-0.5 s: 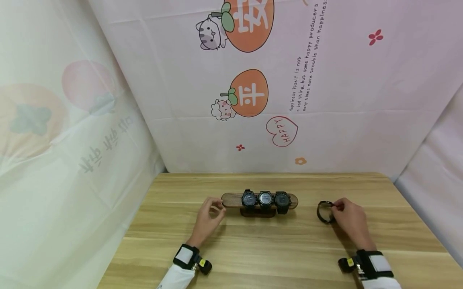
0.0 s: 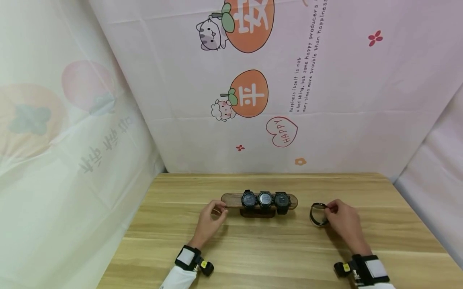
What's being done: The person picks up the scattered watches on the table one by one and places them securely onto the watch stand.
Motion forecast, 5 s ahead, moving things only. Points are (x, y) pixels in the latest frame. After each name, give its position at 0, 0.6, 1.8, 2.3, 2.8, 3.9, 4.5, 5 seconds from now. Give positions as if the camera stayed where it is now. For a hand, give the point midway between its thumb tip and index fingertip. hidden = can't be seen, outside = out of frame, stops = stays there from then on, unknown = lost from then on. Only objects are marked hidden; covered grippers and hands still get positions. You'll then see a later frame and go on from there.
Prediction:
black wristwatch with slim round face: (319, 214) (311, 217) (298, 222) (293, 225) (289, 227) (277, 231) stops
left hand: (231, 208) (237, 213) (257, 221) (263, 222) (270, 225) stops
right hand: (331, 208) (324, 210) (311, 215) (305, 218) (301, 220) (288, 225) (286, 225) (284, 226)

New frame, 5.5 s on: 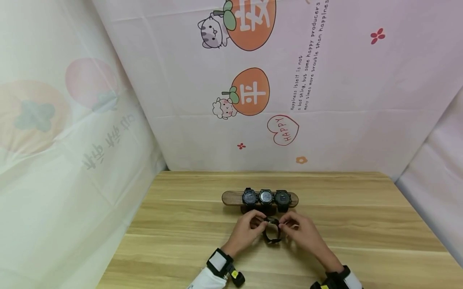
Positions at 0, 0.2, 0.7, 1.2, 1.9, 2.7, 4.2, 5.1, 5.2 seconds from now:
black wristwatch with slim round face: (272, 230) (272, 229) (271, 226) (271, 224) (271, 229) (270, 228) (269, 226) (254, 221) (252, 220)
left hand: (271, 220) (273, 221) (275, 221) (277, 222) (277, 223) (277, 222) (273, 224) (259, 220) (257, 219)
right hand: (284, 225) (284, 225) (282, 223) (279, 221) (280, 221) (277, 226) (278, 224) (300, 202) (299, 201)

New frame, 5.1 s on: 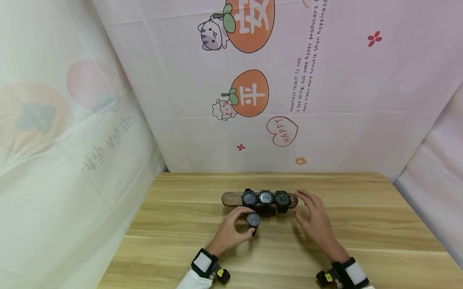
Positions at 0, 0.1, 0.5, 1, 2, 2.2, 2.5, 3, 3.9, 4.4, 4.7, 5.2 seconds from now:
black wristwatch with slim round face: (253, 222) (252, 221) (246, 218) (238, 216) (229, 212) (227, 211) (225, 210) (222, 208) (220, 203) (221, 200) stops
left hand: (258, 221) (256, 220) (250, 218) (242, 216) (233, 212) (231, 211) (229, 210) (227, 208) (224, 203) (226, 200) stops

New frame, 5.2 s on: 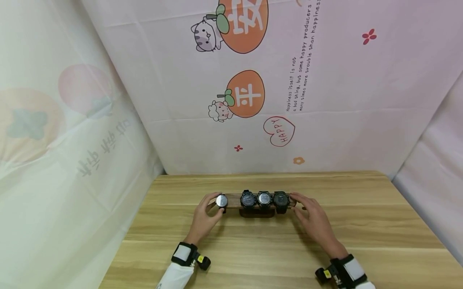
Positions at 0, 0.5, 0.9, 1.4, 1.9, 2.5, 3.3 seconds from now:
black wristwatch with slim round face: (222, 201) (225, 202) (226, 201) (228, 201) (230, 200) (232, 200) (234, 200)
left hand: (227, 201) (228, 200) (229, 200) (234, 200) (235, 200) (239, 200) (240, 200)

